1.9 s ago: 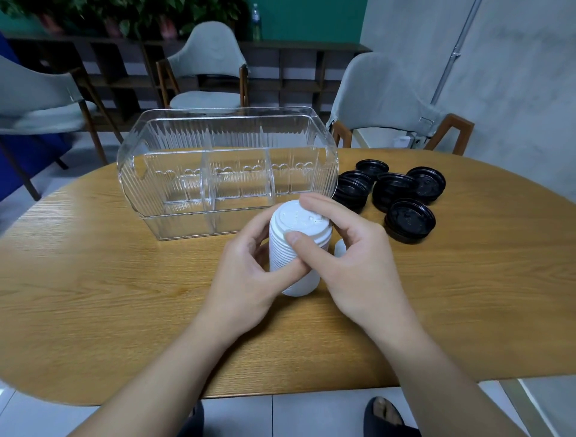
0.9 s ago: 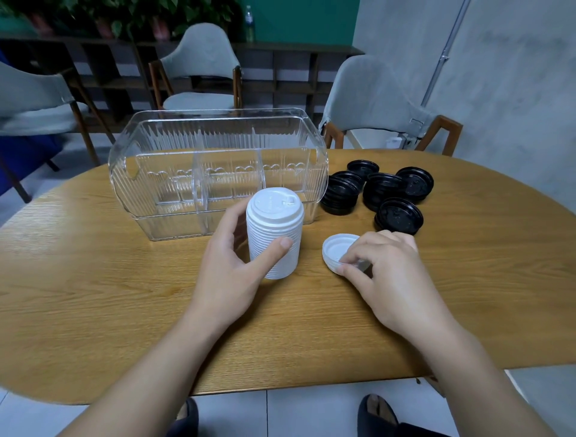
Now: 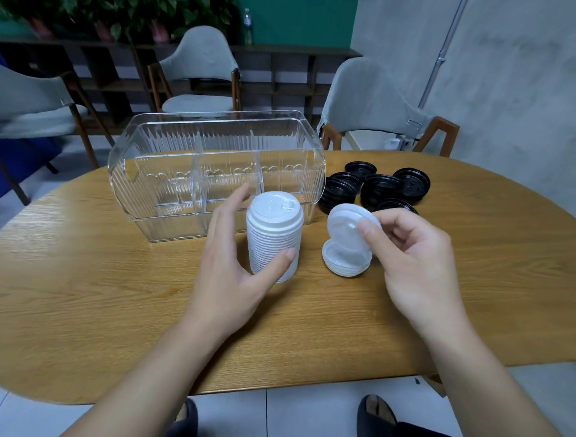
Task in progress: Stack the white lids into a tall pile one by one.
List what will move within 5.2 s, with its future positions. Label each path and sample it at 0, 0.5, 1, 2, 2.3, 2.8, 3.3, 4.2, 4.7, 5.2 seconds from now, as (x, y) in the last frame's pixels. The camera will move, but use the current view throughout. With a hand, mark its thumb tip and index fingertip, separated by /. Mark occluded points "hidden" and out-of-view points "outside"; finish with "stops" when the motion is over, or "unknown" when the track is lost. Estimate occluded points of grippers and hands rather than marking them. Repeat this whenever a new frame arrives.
tall stack of white lids: (275, 238) (275, 238) (275, 238) (291, 254) (293, 259) (296, 256) (277, 234) stops
white cup lid: (353, 226) (312, 248) (305, 252) (295, 223) (296, 229) (300, 228) (278, 204) stops
white cup lid: (347, 256) (347, 256) (347, 256) (347, 256) (347, 256) (347, 256) (346, 253) (344, 253) (340, 242) (308, 249)
left hand: (289, 248)/(247, 191) (330, 294)/(295, 219) (318, 287)/(290, 219) (307, 267)/(291, 213) (305, 269)/(296, 217) (308, 268)/(295, 217) (289, 243)/(265, 202) (289, 252)/(253, 197) (300, 262)/(268, 210) (320, 283)/(287, 218)
right hand: (365, 225)/(361, 229) (344, 233)/(328, 236) (314, 279)/(319, 211) (301, 235)/(311, 200) (299, 242)/(300, 205) (296, 245)/(309, 202) (334, 263)/(341, 243) (331, 267)/(344, 275) (366, 224)/(355, 237) (348, 231)/(325, 232)

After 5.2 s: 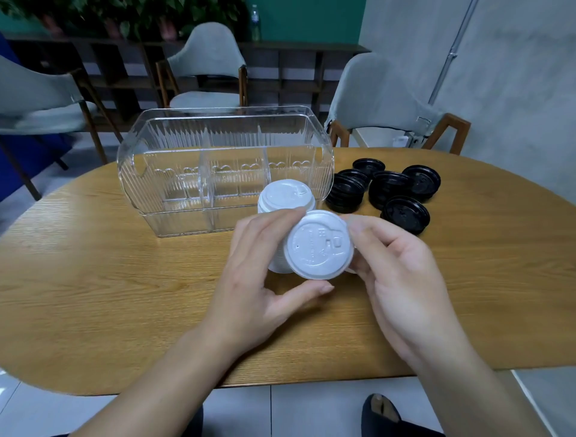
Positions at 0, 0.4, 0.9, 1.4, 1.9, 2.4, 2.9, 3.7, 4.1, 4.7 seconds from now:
tall stack of white lids: (284, 221) (284, 221) (281, 228) (286, 235) (299, 250) (299, 250) (289, 240) (279, 223) stops
white cup lid: (319, 244) (310, 247) (322, 218) (312, 207) (307, 219) (305, 220) (294, 211) (279, 192) stops
white cup lid: (347, 244) (347, 244) (347, 244) (347, 244) (347, 244) (347, 244) (347, 244) (351, 252) (335, 252) (315, 258)
left hand: (327, 280)/(295, 213) (322, 277)/(288, 215) (305, 247)/(266, 197) (307, 259)/(281, 205) (318, 269)/(303, 217) (323, 271)/(299, 225) (314, 255)/(285, 223) (296, 253)/(256, 208) (297, 257)/(252, 205) (327, 290)/(301, 227)
right hand: (357, 228)/(334, 228) (309, 283)/(319, 216) (328, 229)/(336, 194) (314, 219)/(325, 184) (310, 232)/(314, 197) (301, 237)/(319, 196) (296, 241)/(313, 197) (342, 274)/(350, 275) (340, 247)/(341, 260) (343, 243)/(326, 254)

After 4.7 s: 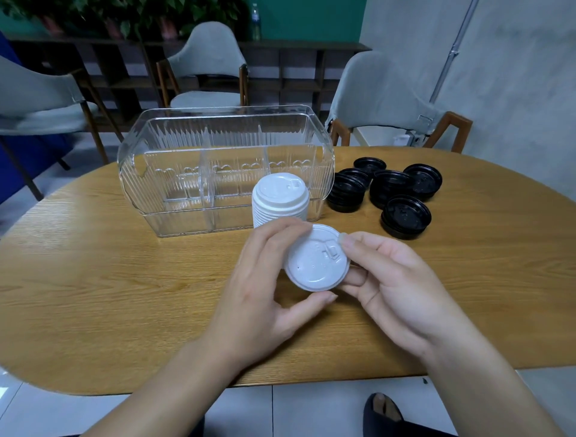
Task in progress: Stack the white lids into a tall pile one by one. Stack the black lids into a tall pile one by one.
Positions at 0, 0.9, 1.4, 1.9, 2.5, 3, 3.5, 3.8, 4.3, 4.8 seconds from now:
tall stack of white lids: (280, 212) (280, 212) (275, 221) (286, 231) (289, 232) (278, 234) (198, 231) (188, 230) stops
white cup lid: (281, 192) (281, 192) (266, 192) hidden hidden hidden hidden hidden hidden hidden
white cup lid: (316, 258) (329, 232) (299, 186) (289, 199) (291, 201) (279, 202) (193, 199) (181, 198) stops
left hand: (328, 290)/(301, 227) (273, 234)/(249, 195) (306, 237)/(264, 184) (300, 243)/(282, 197) (303, 247)/(282, 200) (287, 260)/(266, 212) (207, 251)/(183, 217) (192, 251)/(143, 207) (322, 267)/(331, 235) (371, 252)/(368, 230)
right hand: (344, 243)/(327, 254) (326, 244)/(341, 203) (297, 191)/(309, 165) (283, 208)/(297, 175) (288, 219)/(306, 180) (295, 231)/(288, 214) (207, 242)/(216, 217) (199, 252)/(227, 218) (313, 251)/(317, 219) (396, 228)/(405, 215)

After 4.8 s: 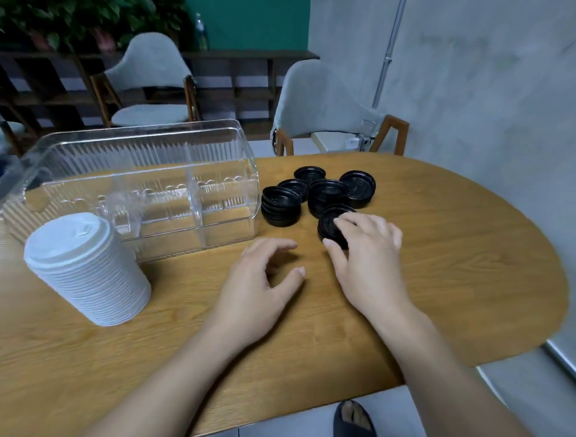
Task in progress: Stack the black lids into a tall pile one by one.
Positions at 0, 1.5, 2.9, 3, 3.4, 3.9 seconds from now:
short stack of black lids: (337, 227) (291, 262) stops
black cup lid: (337, 221) (296, 246) (242, 284) (243, 286) stops
left hand: (301, 270)/(297, 247) (288, 277)/(284, 245) (261, 305)/(252, 255) (266, 306)/(253, 256) (269, 302)/(253, 256) (269, 302)/(256, 260)
right hand: (328, 241)/(337, 227) (308, 259)/(306, 263) (271, 288)/(271, 259) (276, 282)/(277, 253) (287, 277)/(292, 259) (295, 277)/(303, 276)

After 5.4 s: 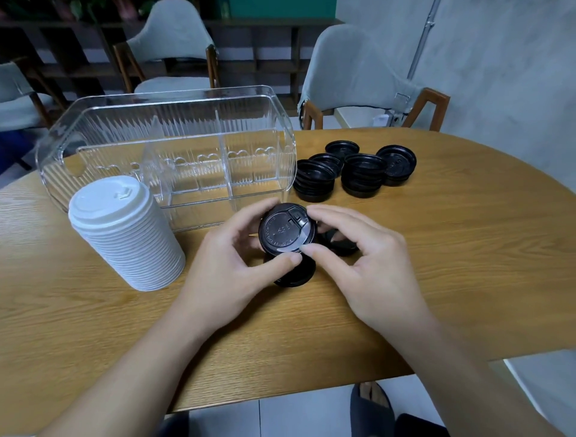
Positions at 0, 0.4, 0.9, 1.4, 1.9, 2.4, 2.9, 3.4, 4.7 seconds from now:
black cup lid: (287, 229) (274, 233) (288, 253) (290, 259) (290, 258) (290, 258) (290, 259) (272, 260) (272, 260)
black cup lid: hidden (340, 228) (340, 228) (340, 228) (340, 228) (339, 230) (346, 219) (296, 231) (297, 246)
left hand: (297, 258)/(277, 201) (281, 258)/(266, 207) (291, 275)/(286, 228) (291, 280)/(287, 232) (294, 280)/(290, 234) (303, 279)/(288, 228) (301, 284)/(289, 230) (299, 258)/(283, 207) (298, 282)/(287, 217)
right hand: (312, 248)/(317, 210) (334, 237)/(330, 222) (309, 264)/(310, 230) (302, 274)/(303, 239) (331, 252)/(335, 224) (338, 254)/(340, 253) (339, 237)/(352, 239) (294, 265)/(299, 262) (302, 267)/(310, 227)

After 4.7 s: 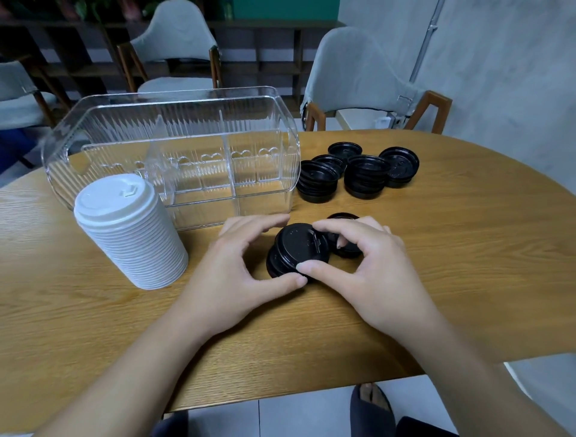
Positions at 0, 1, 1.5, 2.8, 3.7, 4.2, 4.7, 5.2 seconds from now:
black cup lid: (301, 246) (291, 258) (293, 258) (288, 256) (273, 264) hidden hidden hidden
black cup lid: (344, 226) (344, 226) (344, 226) (347, 223) (290, 235) (291, 246) (287, 250) (286, 253)
left hand: (302, 282)/(291, 217) (305, 290)/(290, 232) (306, 285)/(291, 235) (308, 283)/(289, 226) (300, 267)/(287, 209) (293, 275)/(287, 221) (295, 274)/(287, 226) (297, 275)/(287, 230)
right hand: (306, 267)/(314, 227) (295, 267)/(295, 237) (295, 269)/(296, 230) (334, 248)/(349, 247) (312, 252)/(320, 207) (302, 260)/(305, 228) (302, 260)/(304, 234) (303, 257)/(300, 236)

